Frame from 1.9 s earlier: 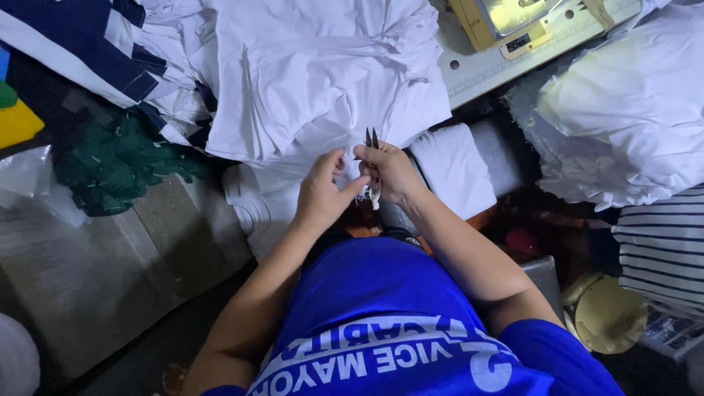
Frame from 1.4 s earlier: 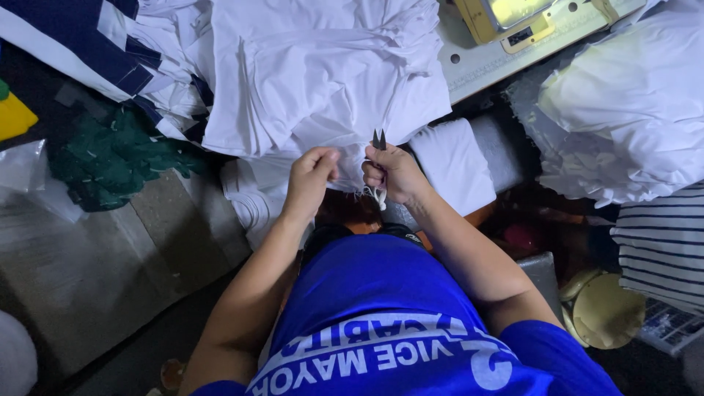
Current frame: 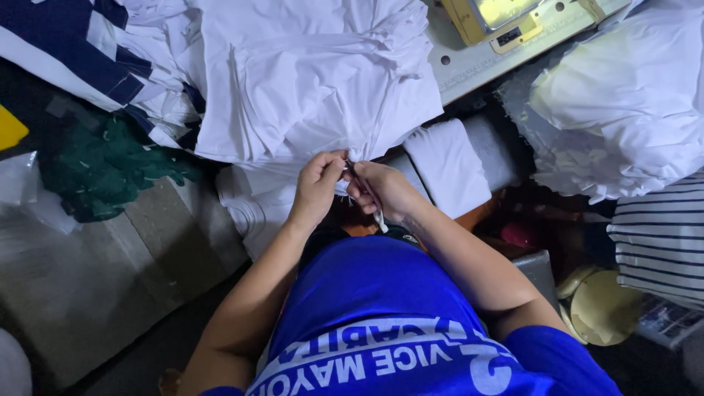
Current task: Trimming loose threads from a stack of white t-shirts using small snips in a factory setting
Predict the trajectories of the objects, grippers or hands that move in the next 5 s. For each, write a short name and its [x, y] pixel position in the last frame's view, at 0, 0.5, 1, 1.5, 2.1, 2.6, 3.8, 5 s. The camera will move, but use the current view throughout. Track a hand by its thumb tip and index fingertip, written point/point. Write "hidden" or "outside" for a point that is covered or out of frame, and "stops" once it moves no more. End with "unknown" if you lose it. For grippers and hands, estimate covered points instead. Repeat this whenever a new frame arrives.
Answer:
small black thread snips: [364, 186] [374, 151] [376, 150] [380, 147] [349, 161] [371, 161] [370, 155] [364, 164]
left hand: [342, 157]/[348, 160] [341, 162]/[347, 163] [354, 165]/[344, 159] [358, 191]/[335, 177] [221, 57]/[198, 32] [357, 165]/[364, 167] [143, 84]/[139, 78] [341, 158]/[339, 170]
right hand: [355, 165]/[350, 177] [358, 152]/[357, 154] [361, 149]/[363, 150] [362, 145]/[366, 147] [338, 171]/[347, 160] [359, 161]/[358, 154] [355, 154]/[355, 153] [355, 166]/[356, 163]

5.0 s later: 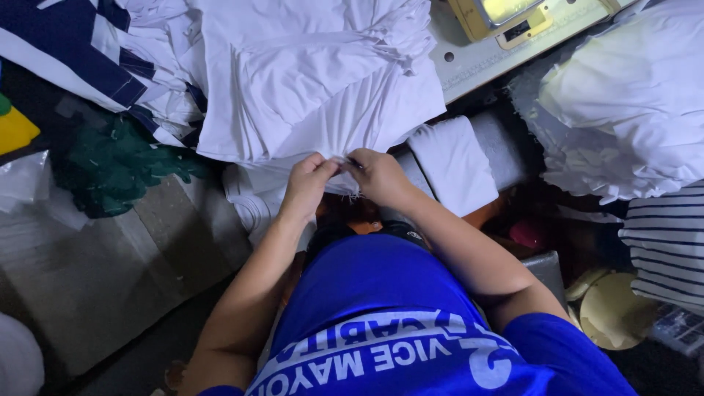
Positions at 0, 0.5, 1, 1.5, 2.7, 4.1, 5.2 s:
small black thread snips: [356, 165] [350, 163] [357, 159] [343, 160] [349, 143] [362, 159] [364, 152]
left hand: [335, 159]/[333, 171] [338, 155]/[338, 166] [322, 144]/[322, 152] [322, 144]/[321, 158] [345, 168]/[335, 143] [330, 158]/[335, 155] [335, 151]/[338, 156]
right hand: [348, 167]/[349, 164] [339, 164]/[340, 159] [349, 165]/[355, 148] [337, 165]/[338, 153] [337, 144]/[337, 147] [347, 153]/[350, 157] [348, 150]/[350, 156]

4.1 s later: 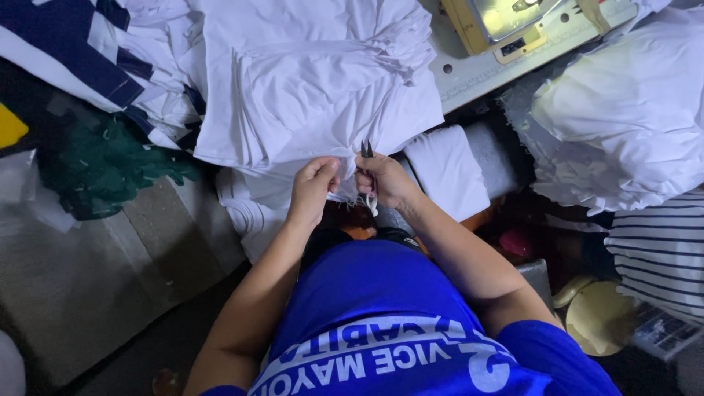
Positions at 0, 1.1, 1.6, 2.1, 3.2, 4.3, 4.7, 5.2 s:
small black thread snips: [368, 165] [370, 158] [359, 187] [367, 157] [366, 176] [361, 188] [349, 181] [353, 175]
left hand: [336, 162]/[340, 160] [342, 157]/[344, 161] [342, 169]/[345, 175] [348, 201]/[343, 204] [316, 188]/[320, 179] [330, 160]/[334, 167] [326, 160]/[328, 167] [317, 157]/[316, 170]
right hand: [353, 158]/[356, 163] [354, 156]/[356, 161] [350, 169]/[347, 180] [351, 156]/[355, 159] [355, 180]/[357, 184] [349, 193]/[352, 181] [342, 186]/[343, 177] [350, 182]/[354, 165]

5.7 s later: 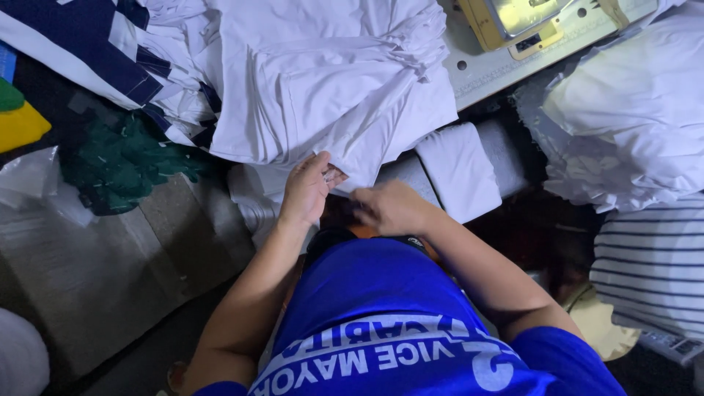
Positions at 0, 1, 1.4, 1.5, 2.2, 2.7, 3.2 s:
small black thread snips: [354, 202] [372, 158] [377, 160] [378, 159] [368, 178] [373, 163] [381, 163]
left hand: [328, 152]/[326, 164] [343, 165]/[348, 161] [348, 163]/[352, 162] [348, 163]/[353, 163] [347, 165]/[354, 166] [356, 167]/[355, 161] [330, 197]/[328, 212]
right hand: [357, 209]/[357, 200] [355, 157]/[361, 166] [362, 155]/[367, 165] [364, 151]/[366, 163] [372, 168]/[368, 182] [360, 168]/[361, 170] [367, 167]/[368, 167]

